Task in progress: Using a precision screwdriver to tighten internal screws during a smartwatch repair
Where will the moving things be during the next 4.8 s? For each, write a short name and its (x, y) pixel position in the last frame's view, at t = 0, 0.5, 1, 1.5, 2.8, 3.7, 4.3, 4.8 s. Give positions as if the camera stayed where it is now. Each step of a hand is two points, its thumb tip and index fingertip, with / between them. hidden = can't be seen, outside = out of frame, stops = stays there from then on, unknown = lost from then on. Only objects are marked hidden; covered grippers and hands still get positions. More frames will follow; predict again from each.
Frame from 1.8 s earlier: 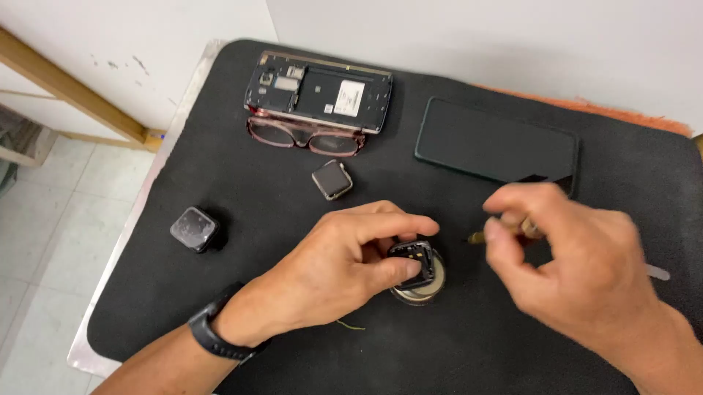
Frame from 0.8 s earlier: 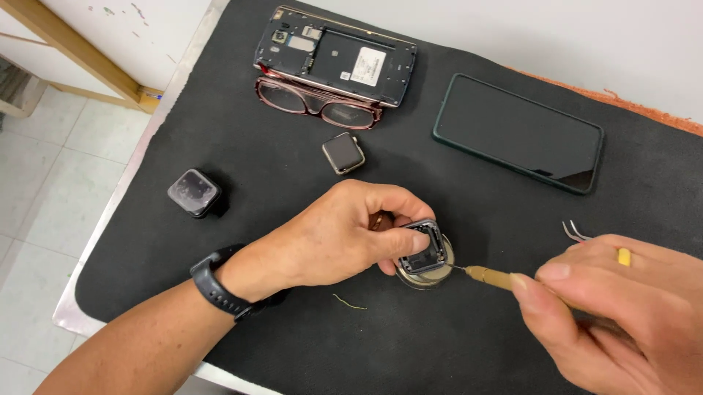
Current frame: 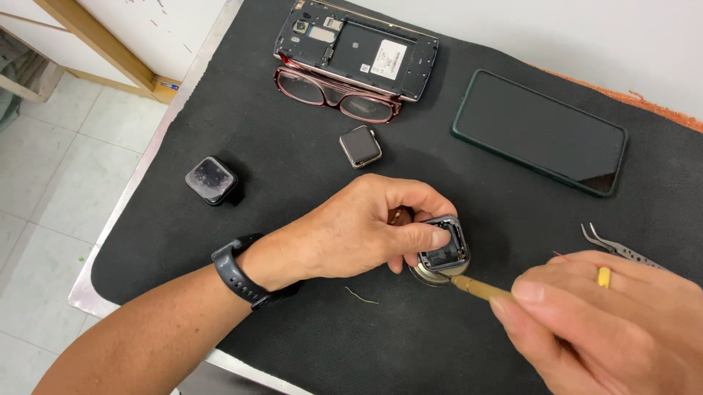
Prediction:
opened black smartwatch body: (442, 242) (442, 243) (445, 246) (436, 251) (431, 253) stops
gold precision screwdriver: (500, 297) (494, 292) (487, 289) (490, 282) (502, 290) (499, 284) (482, 275) (485, 283)
left hand: (448, 238)/(456, 237) (448, 237)/(454, 236) (441, 247)/(472, 204) (428, 262)/(473, 234) (431, 263)/(460, 246) (432, 262)/(453, 250) (437, 258)/(453, 252) (435, 257)/(459, 257)
right hand: (508, 303)/(528, 295) (502, 294)/(510, 271) (501, 288)/(509, 283) (510, 288)/(511, 282) (522, 294)/(530, 284) (516, 278)/(530, 274) (507, 263)/(513, 259) (503, 267)/(493, 252)

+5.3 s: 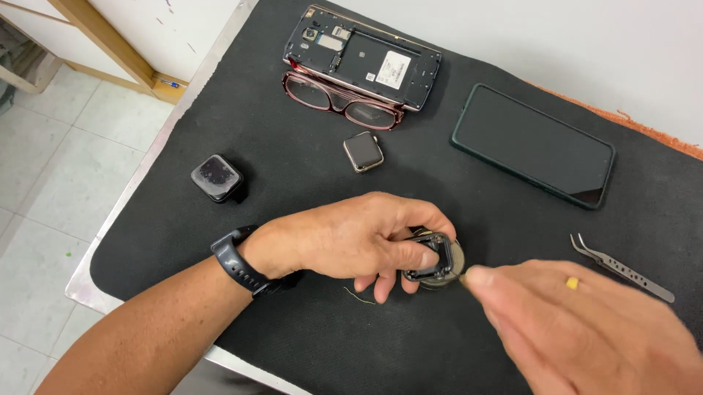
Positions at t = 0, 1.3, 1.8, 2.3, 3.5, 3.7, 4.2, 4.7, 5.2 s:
opened black smartwatch body: (426, 256) (431, 250) (433, 249) (434, 248) (433, 249) (433, 249) (434, 249) (369, 241) (417, 247)
gold precision screwdriver: (465, 281) (516, 287) (476, 268) (513, 275) (474, 267) (477, 268) (480, 271) (494, 269) (512, 267)
left hand: (435, 256)/(451, 259) (440, 249)/(453, 249) (439, 249)/(453, 250) (440, 249)/(454, 252) (439, 248)/(451, 252) (440, 249)/(453, 254) (439, 250)/(451, 254) (358, 260)/(392, 255) (424, 244)/(440, 249)
right hand: (499, 302)/(476, 277) (481, 266)/(489, 279) (502, 265)/(478, 246) (502, 280)/(491, 233) (507, 268)/(476, 250) (505, 282)/(478, 242) (494, 281)/(487, 248) outside/(376, 272) (479, 248)/(493, 220)

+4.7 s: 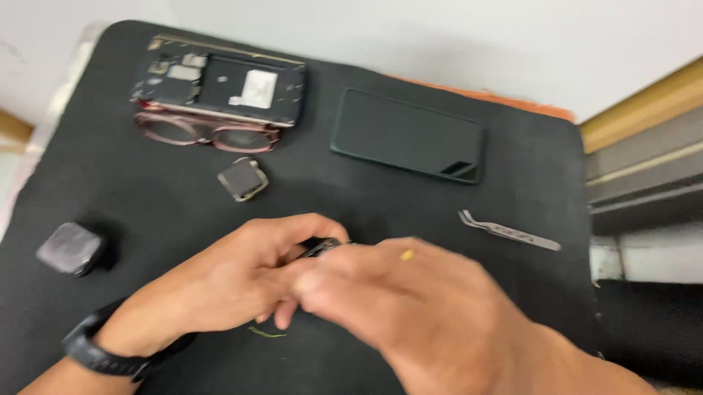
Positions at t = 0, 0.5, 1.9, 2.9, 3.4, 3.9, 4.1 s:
opened black smartwatch body: (321, 250) (369, 251) (382, 255) stops
gold precision screwdriver: (442, 267) (454, 264) (463, 276) (435, 274) (424, 274) (490, 276) (435, 276)
left hand: (310, 271)/(347, 261) (374, 247)/(393, 250) (378, 256)/(413, 233) (385, 255)/(415, 247) (386, 257)/(414, 251) (385, 258)/(417, 243) (388, 258)/(415, 252)
right hand: outside/(307, 288) (423, 248)/(431, 219) (460, 291)/(439, 218) (464, 283)/(431, 258) (472, 283)/(430, 265) (466, 277)/(470, 233) (474, 283)/(437, 253)

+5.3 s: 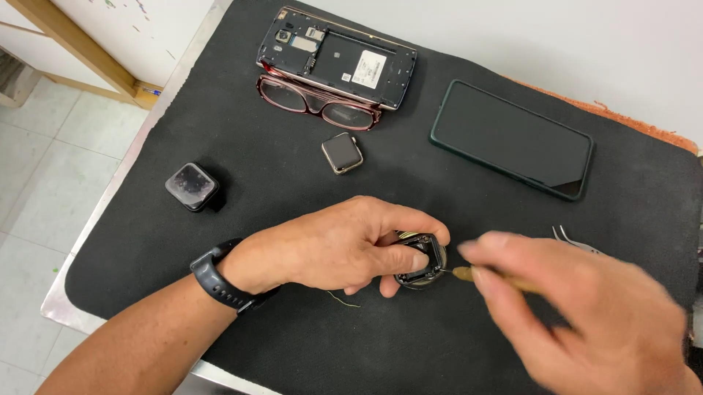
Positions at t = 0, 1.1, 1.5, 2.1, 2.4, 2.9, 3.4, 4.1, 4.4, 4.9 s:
gold precision screwdriver: (516, 282) (476, 281) (461, 281) (458, 281) (456, 273) (517, 284) (460, 273) (470, 274) (509, 280) (508, 284)
right hand: (489, 280)/(466, 249) (533, 289)/(475, 299) (492, 285)/(481, 297) (487, 304)/(469, 292) (506, 305)/(473, 277) (493, 283)/(503, 249) (505, 300)/(472, 270) (494, 280)/(466, 250) (496, 283)/(487, 234) (467, 263)/(500, 246)

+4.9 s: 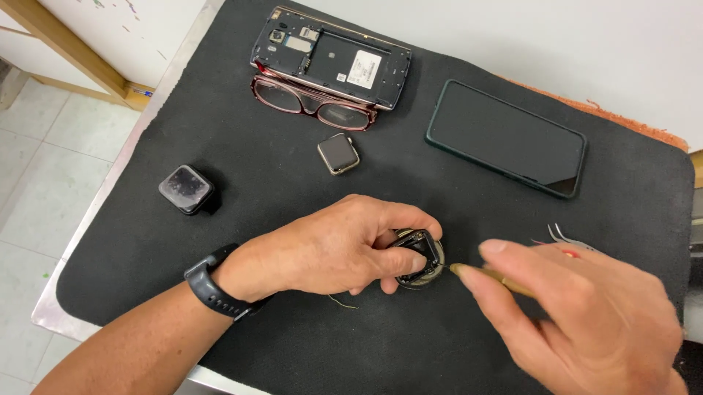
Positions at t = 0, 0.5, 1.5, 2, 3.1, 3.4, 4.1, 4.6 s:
opened black smartwatch body: (415, 257) (417, 254) (415, 253) (414, 254) (418, 258) (421, 255) (418, 237) (418, 234)
gold precision screwdriver: (507, 283) (457, 270) (517, 276) (510, 277) (509, 285) (499, 284) (499, 279) (491, 276)
left hand: (426, 260)/(441, 260) (427, 258)/(442, 260) (425, 259)/(444, 251) (423, 260)/(440, 253) (428, 267)/(453, 254) (429, 263)/(449, 244) (422, 243)/(417, 235) (418, 242)/(442, 199)
right hand: (466, 263)/(500, 246) (496, 285)/(482, 260) (482, 276)/(497, 244) (471, 274)/(497, 239) (486, 287)/(495, 261) (483, 289)/(508, 282) (481, 267)/(509, 292) (472, 258)/(490, 272)

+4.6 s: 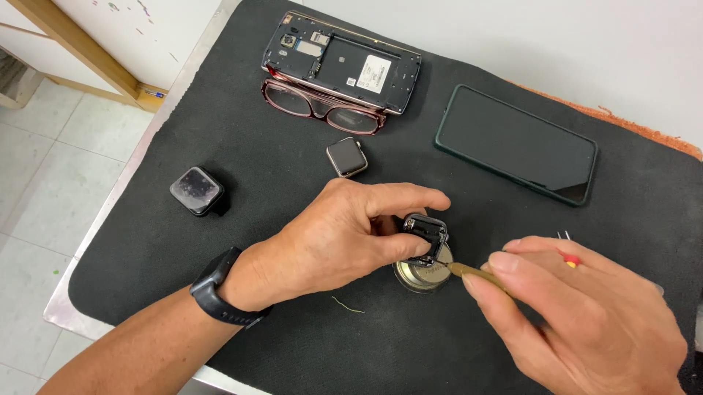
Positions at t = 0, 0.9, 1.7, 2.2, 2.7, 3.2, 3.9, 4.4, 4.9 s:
opened black smartwatch body: (423, 239) (417, 255) (422, 251) (422, 252) (421, 251) (421, 246) (420, 247) (423, 261) (416, 261)
gold precision screwdriver: (497, 283) (504, 285) (507, 283) (522, 278) (514, 275) (479, 263) (508, 267) (503, 271) (495, 275)
left hand: (423, 247)/(448, 205) (422, 258)/(434, 255) (436, 251)/(446, 224) (434, 246)/(441, 231) (427, 244)/(441, 232) (422, 230)/(450, 236) (421, 243)/(440, 233) (421, 268)/(438, 246) (396, 259)/(391, 277)
right hand: (478, 264)/(495, 279) (482, 275)/(487, 249) (501, 278)/(491, 234) (486, 246)/(510, 236) (500, 278)/(474, 224) (497, 263)/(484, 238) (485, 246)/(491, 230) (485, 244)/(490, 238) (472, 253)/(493, 243)

